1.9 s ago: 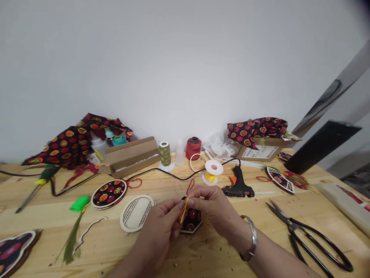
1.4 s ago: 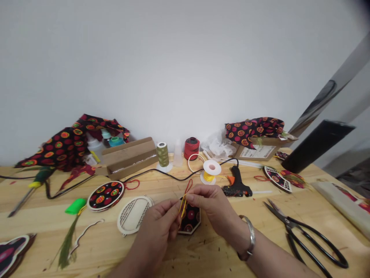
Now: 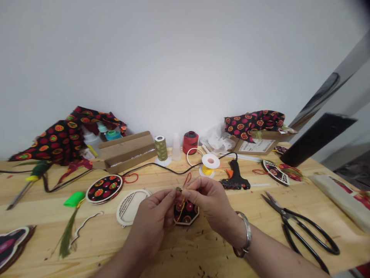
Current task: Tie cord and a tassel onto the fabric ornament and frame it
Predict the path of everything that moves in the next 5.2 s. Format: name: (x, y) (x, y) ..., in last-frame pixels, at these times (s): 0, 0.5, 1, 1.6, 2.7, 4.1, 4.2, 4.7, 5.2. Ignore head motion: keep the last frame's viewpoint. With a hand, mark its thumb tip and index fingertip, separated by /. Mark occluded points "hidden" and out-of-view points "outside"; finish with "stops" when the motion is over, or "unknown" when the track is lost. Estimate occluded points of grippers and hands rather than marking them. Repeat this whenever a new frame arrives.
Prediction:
long yellow cord: (182, 208) (185, 202) (186, 200) (184, 207) (179, 213) (183, 212) (183, 212) (183, 213) (187, 202)
left hand: (180, 190)/(181, 197) (186, 197)/(189, 209) (188, 196)/(185, 213) (176, 189)/(180, 193) (180, 193)/(180, 200) (179, 192)/(180, 198) (178, 191)/(180, 196) (177, 190)/(180, 195) (176, 187)/(179, 184)
right hand: (182, 193)/(186, 195) (182, 190)/(189, 193) (183, 188)/(189, 192) (186, 187)/(190, 189) (187, 184)/(175, 182) (178, 195)/(182, 206) (178, 194)/(182, 206) (178, 198)/(179, 204) (193, 202)/(194, 204)

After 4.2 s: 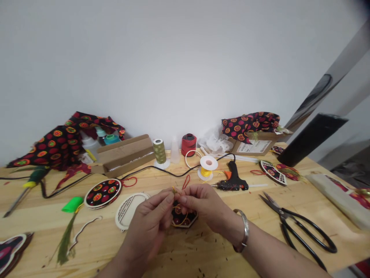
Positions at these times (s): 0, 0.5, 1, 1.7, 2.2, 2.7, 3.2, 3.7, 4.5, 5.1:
long yellow cord: (182, 215) (181, 215) (186, 204) (186, 215) (194, 220) (195, 221) (195, 221) (194, 219) (191, 215) (191, 213)
small olive green bead: (175, 192) (174, 190) (172, 188) (172, 189) (188, 205) (189, 203) (189, 202) (185, 203) (181, 201) (181, 200)
left hand: (177, 194)/(179, 198) (176, 193)/(179, 197) (174, 189)/(178, 186) (171, 189)/(177, 190) (179, 208)/(191, 208) (180, 210)/(192, 207) (181, 211)/(191, 206) (182, 207)/(190, 212) (180, 202)/(187, 206) (178, 202)/(184, 206)
right hand: (176, 197)/(181, 209) (176, 201)/(177, 207) (191, 204)/(192, 206) (186, 208)/(190, 209) (191, 206)/(193, 208) (191, 204)/(195, 205) (190, 201)/(194, 204) (189, 195)/(188, 200) (285, 230)/(280, 220) (293, 234)/(286, 220)

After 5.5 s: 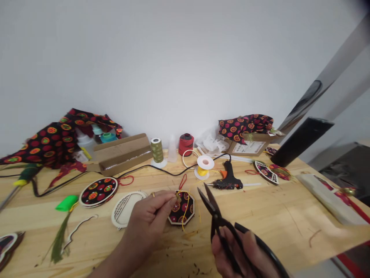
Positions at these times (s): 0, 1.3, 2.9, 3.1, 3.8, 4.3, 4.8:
long yellow cord: (187, 210) (185, 216) (190, 221) stops
small olive green bead: (178, 197) (182, 200) (165, 186) (173, 188) (174, 194) (176, 199) (174, 196)
black-handled scissors: (224, 229) (206, 223) (256, 218) (253, 215) stops
short yellow cord piece: hidden hidden hidden hidden (177, 191) (179, 199) (182, 198)
left hand: (175, 199)/(181, 201) (176, 208)/(183, 205) (165, 186)/(168, 190) (172, 188)/(177, 195) (174, 196)/(177, 204) (177, 200)/(181, 210) (176, 196)/(182, 195)
right hand: (242, 230)/(214, 247) (203, 221)/(198, 239) (268, 221)/(254, 217) (229, 195)/(226, 202) (177, 194)/(174, 189) (179, 192)/(182, 195) (186, 182)/(190, 191)

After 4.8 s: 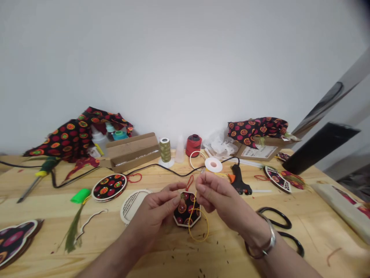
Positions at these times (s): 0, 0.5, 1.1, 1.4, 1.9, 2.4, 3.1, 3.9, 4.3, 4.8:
small olive green bead: (182, 196) (187, 201) (187, 202) (187, 202) (185, 198) (182, 192) (180, 191) stops
short yellow cord piece: (190, 199) (193, 199) (196, 198) (196, 198) (193, 196) (192, 191) (190, 189) (185, 193) stops
left hand: (184, 197)/(190, 196) (186, 201)/(191, 211) (188, 202)/(192, 211) (188, 202)/(191, 210) (186, 198)/(189, 208) (182, 195)/(186, 203) (180, 193)/(183, 201) (179, 193)/(182, 199) (181, 194)/(183, 201) (179, 192)/(182, 197)
right hand: (195, 183)/(200, 192) (184, 209)/(180, 201) (190, 204)/(186, 207) (192, 203)/(187, 205) (193, 200)/(186, 193) (195, 188)/(190, 184) (193, 189)/(194, 186) (189, 200)/(186, 202) (190, 200)/(186, 205) (191, 196)/(186, 202)

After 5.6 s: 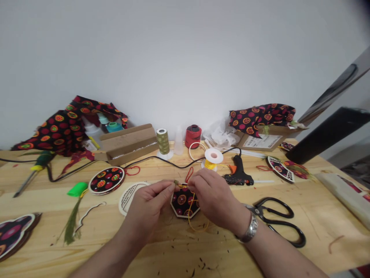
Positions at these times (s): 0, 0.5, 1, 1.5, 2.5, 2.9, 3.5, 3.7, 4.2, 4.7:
left hand: (180, 187)/(182, 187) (179, 186)/(183, 187) (181, 187)/(185, 188) (180, 189)/(182, 194) (183, 190)/(185, 195) (184, 190)/(187, 192) (181, 187)/(183, 195) (180, 186)/(182, 192) (181, 186)/(182, 194) (182, 189)/(184, 192)
right hand: (193, 186)/(190, 190) (181, 203)/(180, 181) (190, 197)/(183, 192) (187, 186)/(186, 190) (189, 191)/(186, 196) (187, 192)/(188, 184) (187, 194)/(185, 187) (189, 189)/(186, 192) (188, 186)/(187, 191) (186, 190)/(185, 194)

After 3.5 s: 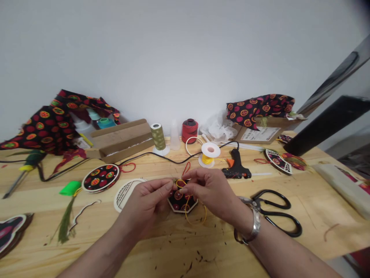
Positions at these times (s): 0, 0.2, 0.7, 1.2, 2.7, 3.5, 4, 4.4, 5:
left hand: (176, 183)/(178, 190) (175, 182)/(178, 187) (176, 182)/(177, 190) (177, 184)/(180, 188) (178, 187)/(185, 186) (176, 184)/(182, 186) (175, 184)/(181, 186) (177, 184)/(183, 192) (177, 189)/(186, 191)
right hand: (183, 190)/(180, 182) (185, 184)/(181, 187) (183, 182)/(182, 187) (181, 186)/(180, 189) (178, 192)/(183, 180) (180, 187)/(186, 178) (176, 192)/(184, 182) stops

